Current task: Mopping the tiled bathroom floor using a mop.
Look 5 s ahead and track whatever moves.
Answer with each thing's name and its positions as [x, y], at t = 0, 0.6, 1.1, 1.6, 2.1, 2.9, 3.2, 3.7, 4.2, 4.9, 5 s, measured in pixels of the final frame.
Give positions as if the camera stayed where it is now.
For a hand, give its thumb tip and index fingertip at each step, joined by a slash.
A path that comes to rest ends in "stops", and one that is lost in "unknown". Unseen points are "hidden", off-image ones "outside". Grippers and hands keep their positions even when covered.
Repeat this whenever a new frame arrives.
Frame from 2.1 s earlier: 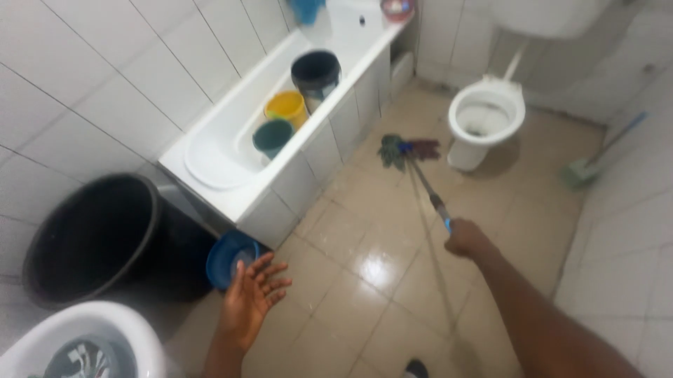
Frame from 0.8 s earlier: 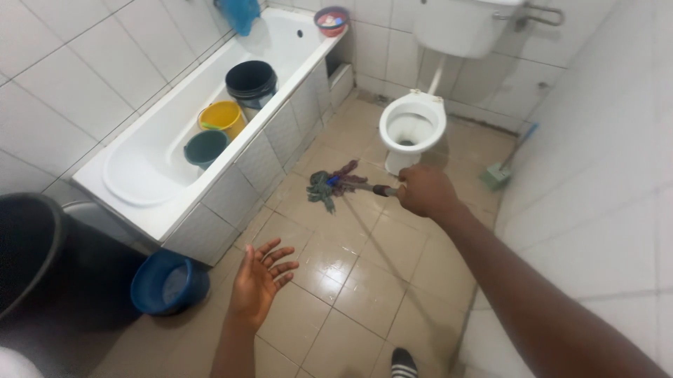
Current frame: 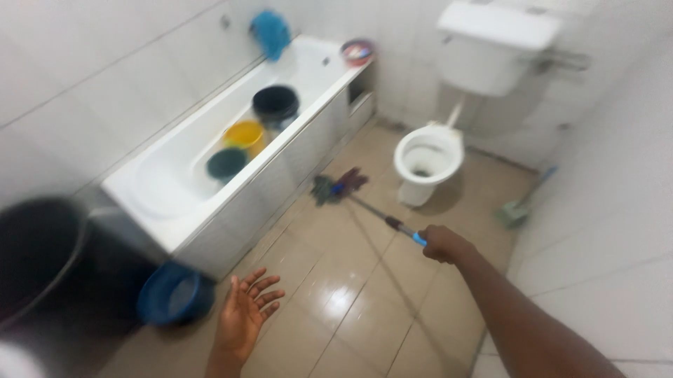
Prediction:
string mop with metal and blue handle: [375, 213] [440, 256] [386, 198] [379, 149] [393, 180] [336, 236] [317, 230] [358, 202] [372, 167] [357, 219] [373, 211]
left hand: [232, 278]/[265, 271] [282, 235]/[315, 236] [267, 217]/[296, 216] [279, 221]/[303, 215] [260, 274]/[286, 266] [199, 306]/[232, 288] [163, 321]/[194, 294] [239, 248]/[254, 236] [257, 336]/[266, 313] [244, 300]/[260, 275] [247, 283]/[264, 260]
right hand: [431, 250]/[422, 241] [567, 287]/[551, 267] [439, 191]/[443, 188] [420, 144]/[424, 143] [440, 187]/[441, 190] [405, 203]/[402, 203] [376, 188]/[374, 189] [430, 154]/[426, 153] [422, 106]/[423, 106] [424, 159]/[423, 159] [439, 143]/[437, 143]

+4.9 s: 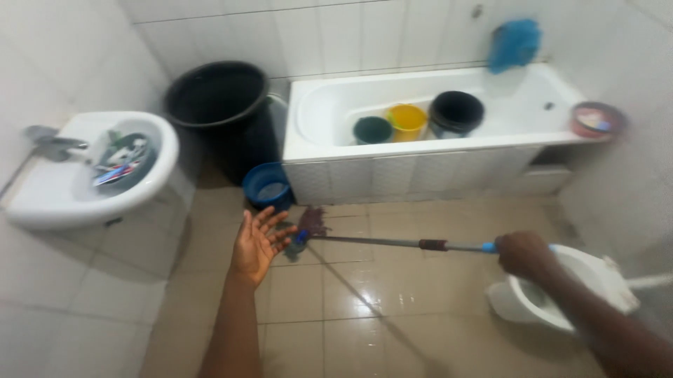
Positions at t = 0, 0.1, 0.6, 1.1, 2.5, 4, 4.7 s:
string mop with metal and blue handle: [394, 243] [412, 250] [362, 238] [297, 224] [307, 251] [309, 233] [384, 243]
left hand: [245, 212]/[274, 208] [255, 203]/[284, 201] [184, 242]/[218, 233] [103, 351]/[144, 321] outside/[220, 365] outside outside
right hand: [508, 253]/[507, 253] [539, 253]/[538, 252] [453, 218]/[454, 217] [347, 213]/[349, 212] [349, 247]/[349, 243] [351, 225]/[350, 223] [434, 171]/[413, 175]

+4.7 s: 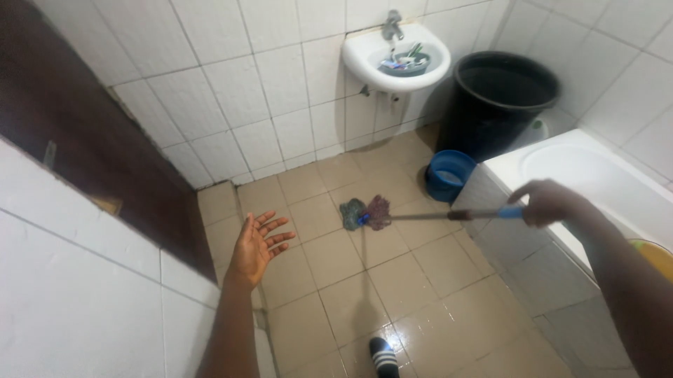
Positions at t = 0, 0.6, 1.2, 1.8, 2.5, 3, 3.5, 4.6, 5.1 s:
string mop with metal and blue handle: [431, 216] [455, 202] [399, 189] [384, 202] [435, 236] [366, 175] [324, 160] [354, 253] [286, 213]
left hand: [248, 215]/[275, 214] [245, 195]/[270, 196] [251, 176]/[274, 179] [243, 205]/[249, 197] [273, 215]/[280, 207] [261, 216]/[270, 211] [233, 251]/[242, 246] [204, 293]/[227, 273] [181, 272]/[205, 258]
right hand: [532, 219]/[513, 209] [552, 190]/[547, 186] [452, 214]/[449, 213] [431, 240]/[429, 234] [550, 249]/[541, 241] [431, 182]/[431, 178] [363, 177]/[367, 176] [446, 249]/[428, 236] [330, 226]/[327, 222]

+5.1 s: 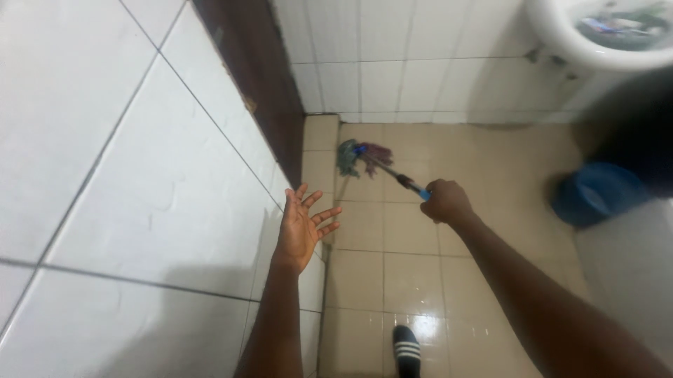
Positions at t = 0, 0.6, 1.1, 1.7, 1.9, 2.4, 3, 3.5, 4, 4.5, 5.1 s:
string mop with metal and blue handle: [389, 171] [380, 148] [385, 209] [402, 237] [377, 208] [375, 146] [377, 130] [415, 192] [451, 264] [421, 193] [389, 142]
left hand: [286, 190]/[305, 185] [275, 198]/[294, 194] [300, 195]/[322, 188] [304, 218]/[329, 209] [300, 209]/[323, 203] [301, 167]/[320, 168] [288, 188]/[309, 184] [315, 202]/[339, 198] [313, 227]/[346, 221] [320, 206]/[343, 206] [286, 212]/[308, 212]
right hand: [430, 204]/[428, 198] [412, 206]/[411, 185] [442, 274]/[431, 248] [481, 260]/[473, 242] [431, 230]/[425, 214] [400, 176]/[394, 162] [404, 171]/[400, 160] [491, 230]/[483, 221] [592, 300]/[571, 269] [495, 203]/[484, 186] [425, 174]/[425, 171]

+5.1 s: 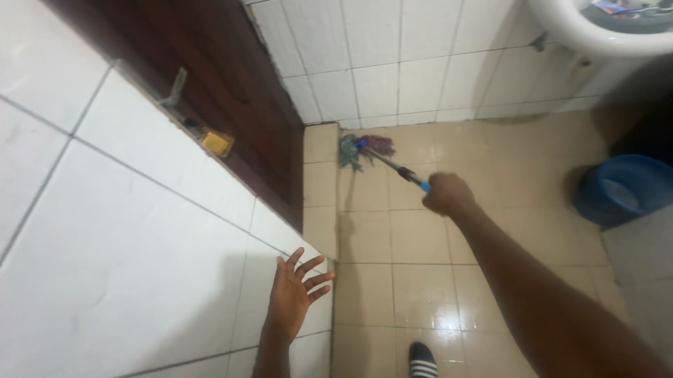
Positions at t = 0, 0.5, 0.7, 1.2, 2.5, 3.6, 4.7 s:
string mop with metal and blue handle: [391, 164] [428, 215] [457, 249] [504, 333] [393, 178] [458, 306] [377, 169]
left hand: [278, 258]/[305, 250] [283, 278]/[314, 267] [294, 295]/[327, 283] [299, 323]/[333, 308] [269, 292]/[293, 287] [276, 346]/[308, 331] [256, 277]/[285, 270]
right hand: [432, 198]/[433, 194] [526, 264]/[524, 249] [591, 312]/[589, 298] outside [427, 242]/[428, 230] outside/[612, 347] [418, 220]/[418, 211]

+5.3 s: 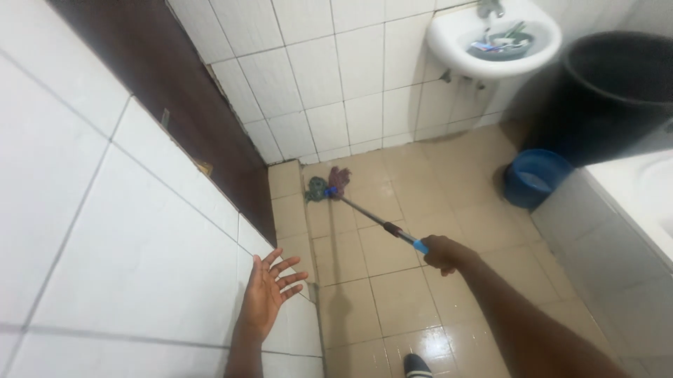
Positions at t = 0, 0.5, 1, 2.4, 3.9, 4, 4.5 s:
string mop with metal and blue handle: [372, 217] [392, 283] [385, 279] [333, 253] [295, 181] [293, 175] [300, 186]
left hand: [253, 256]/[283, 251] [209, 295]/[254, 273] [204, 285]/[251, 259] [266, 237]/[293, 230] [228, 230]/[256, 223] [229, 235]/[255, 229] [235, 248]/[261, 242]
right hand: [431, 255]/[426, 252] [465, 321]/[472, 320] [448, 310]/[451, 311] [371, 297]/[369, 285] [333, 215]/[336, 208] [329, 206]/[330, 198] [333, 225]/[337, 218]

